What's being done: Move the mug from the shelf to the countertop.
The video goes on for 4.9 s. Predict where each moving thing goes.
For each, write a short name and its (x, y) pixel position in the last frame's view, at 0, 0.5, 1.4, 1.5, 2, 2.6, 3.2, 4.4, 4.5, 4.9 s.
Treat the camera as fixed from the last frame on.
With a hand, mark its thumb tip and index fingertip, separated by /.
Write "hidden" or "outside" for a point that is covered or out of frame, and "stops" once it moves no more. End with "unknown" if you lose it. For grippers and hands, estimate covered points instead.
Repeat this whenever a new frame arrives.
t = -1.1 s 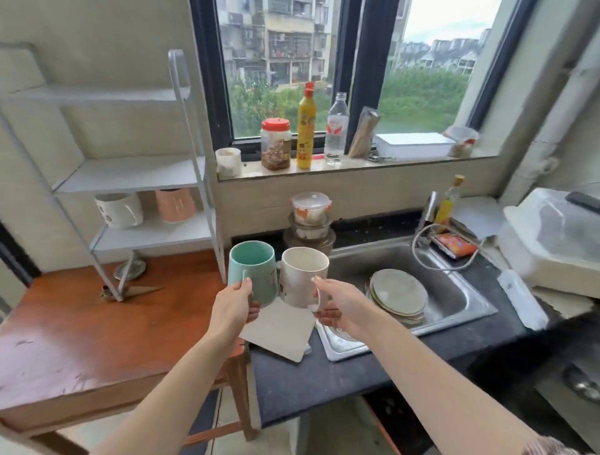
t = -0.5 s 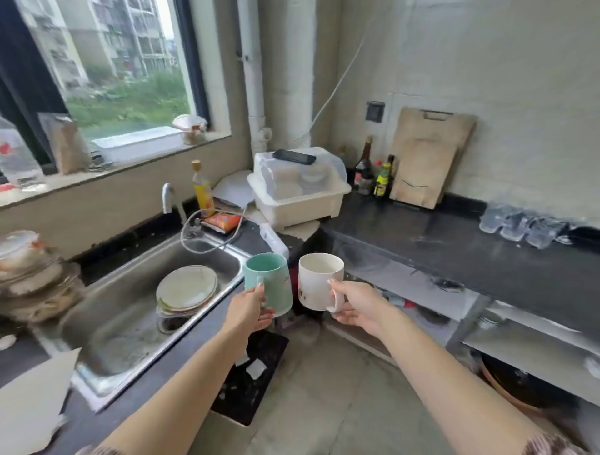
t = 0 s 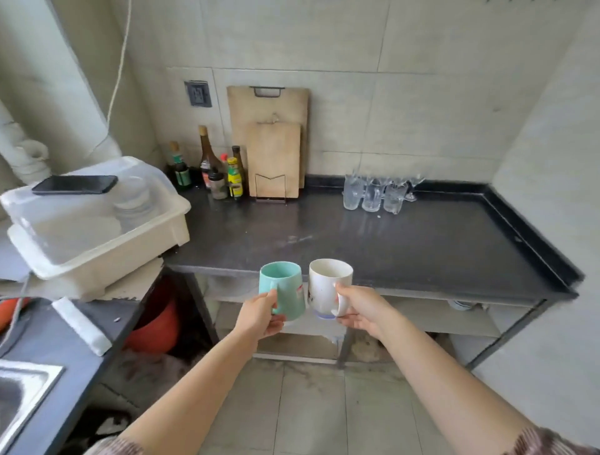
mint green mug: (282, 290) (349, 235) (356, 214) stops
cream white mug: (329, 286) (390, 234) (385, 212) (383, 213) (383, 217) stops
left hand: (274, 291)/(278, 302) (346, 231)/(347, 240) (355, 220)/(361, 224) (355, 220)/(361, 224) (355, 222)/(360, 225) (298, 238)/(293, 241) outside unknown
right hand: (334, 285)/(333, 296) (394, 231)/(390, 242) (387, 218)/(383, 222) (385, 219)/(381, 223) (384, 222)/(382, 231) (325, 230)/(327, 226) outside/(51, 449) unknown

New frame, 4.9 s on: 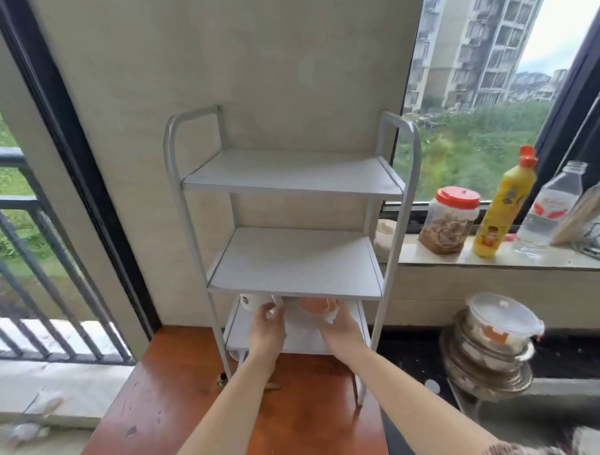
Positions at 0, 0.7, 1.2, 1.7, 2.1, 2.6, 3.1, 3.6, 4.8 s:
white mug: (258, 302) (260, 306) (286, 375) outside hidden hidden hidden hidden hidden
salmon pink mug: (317, 305) (312, 311) (370, 379) outside hidden hidden hidden hidden hidden
left hand: (280, 304)/(276, 303) (269, 303)/(281, 325) (299, 405)/(318, 430) outside unknown
right hand: (312, 314)/(325, 300) (322, 300)/(316, 320) (394, 387)/(397, 437) outside unknown

